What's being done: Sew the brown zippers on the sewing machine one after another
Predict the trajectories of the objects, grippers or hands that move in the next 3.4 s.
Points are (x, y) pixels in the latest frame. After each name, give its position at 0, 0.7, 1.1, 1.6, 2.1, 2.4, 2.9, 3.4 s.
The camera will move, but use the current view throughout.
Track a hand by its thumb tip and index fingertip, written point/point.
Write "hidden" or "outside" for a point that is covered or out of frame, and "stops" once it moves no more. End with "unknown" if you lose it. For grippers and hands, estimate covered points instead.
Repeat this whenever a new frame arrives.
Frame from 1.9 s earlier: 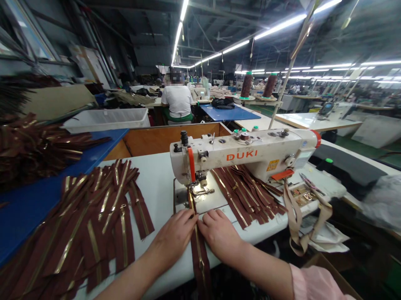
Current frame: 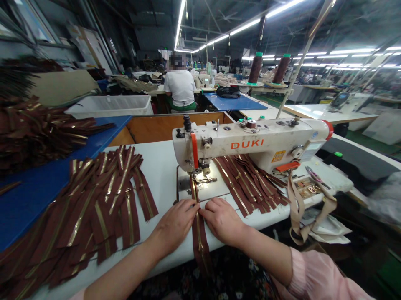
brown zipper with gold teeth: (199, 227) (198, 227) (199, 225) (199, 224) (199, 225) (198, 219) (196, 212) (195, 210)
left hand: (193, 214)/(202, 210) (193, 213)/(201, 207) (196, 215)/(203, 207) (194, 216)/(201, 208) (195, 209)/(201, 201) (194, 198)/(200, 192) (193, 197)/(197, 189) (195, 200)/(196, 190)
right hand: (203, 218)/(200, 216) (203, 216)/(201, 214) (205, 216)/(203, 216) (205, 215)/(201, 215) (202, 210)/(202, 209) (201, 199)/(200, 199) (199, 191)/(198, 192) (201, 192)/(200, 194)

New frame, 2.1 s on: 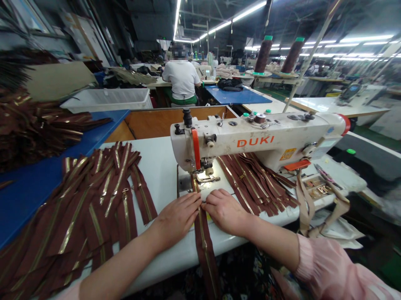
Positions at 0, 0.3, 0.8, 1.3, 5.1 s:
brown zipper with gold teeth: (202, 228) (201, 222) (198, 214) (198, 212) hidden
left hand: (197, 211)/(203, 202) (195, 199)/(202, 192) (195, 198)/(199, 189) (197, 202)/(197, 190) unknown
right hand: (205, 212)/(204, 211) (203, 200)/(202, 199) (201, 192)/(200, 192) (203, 193)/(202, 194) unknown

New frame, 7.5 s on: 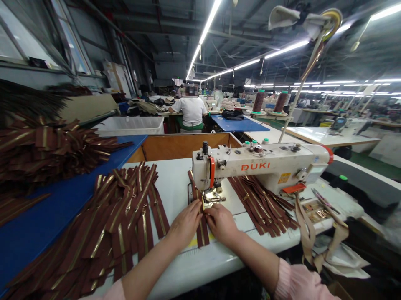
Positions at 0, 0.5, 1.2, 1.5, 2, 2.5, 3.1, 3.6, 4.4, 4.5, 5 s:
right hand: (208, 216)/(204, 218) (208, 216)/(204, 216) (204, 218)/(202, 218) (204, 219)/(203, 219) (208, 191)/(205, 191) (200, 191)/(199, 187) (203, 192)/(200, 189) (202, 192)/(201, 191) stops

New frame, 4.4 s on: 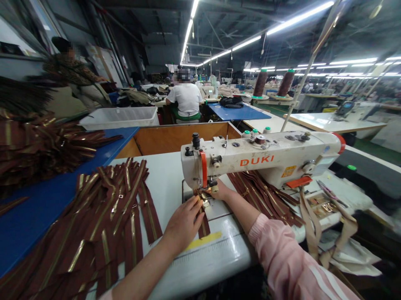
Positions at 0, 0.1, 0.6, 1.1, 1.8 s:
left hand: (202, 212)/(204, 202) (202, 213)/(204, 202) (202, 214)/(205, 204) (204, 239)/(208, 226) (202, 248)/(211, 236)
right hand: (197, 190)/(195, 188) (197, 190)/(195, 189) (197, 191)/(196, 190) (217, 204)/(211, 205) (212, 240)/(208, 241)

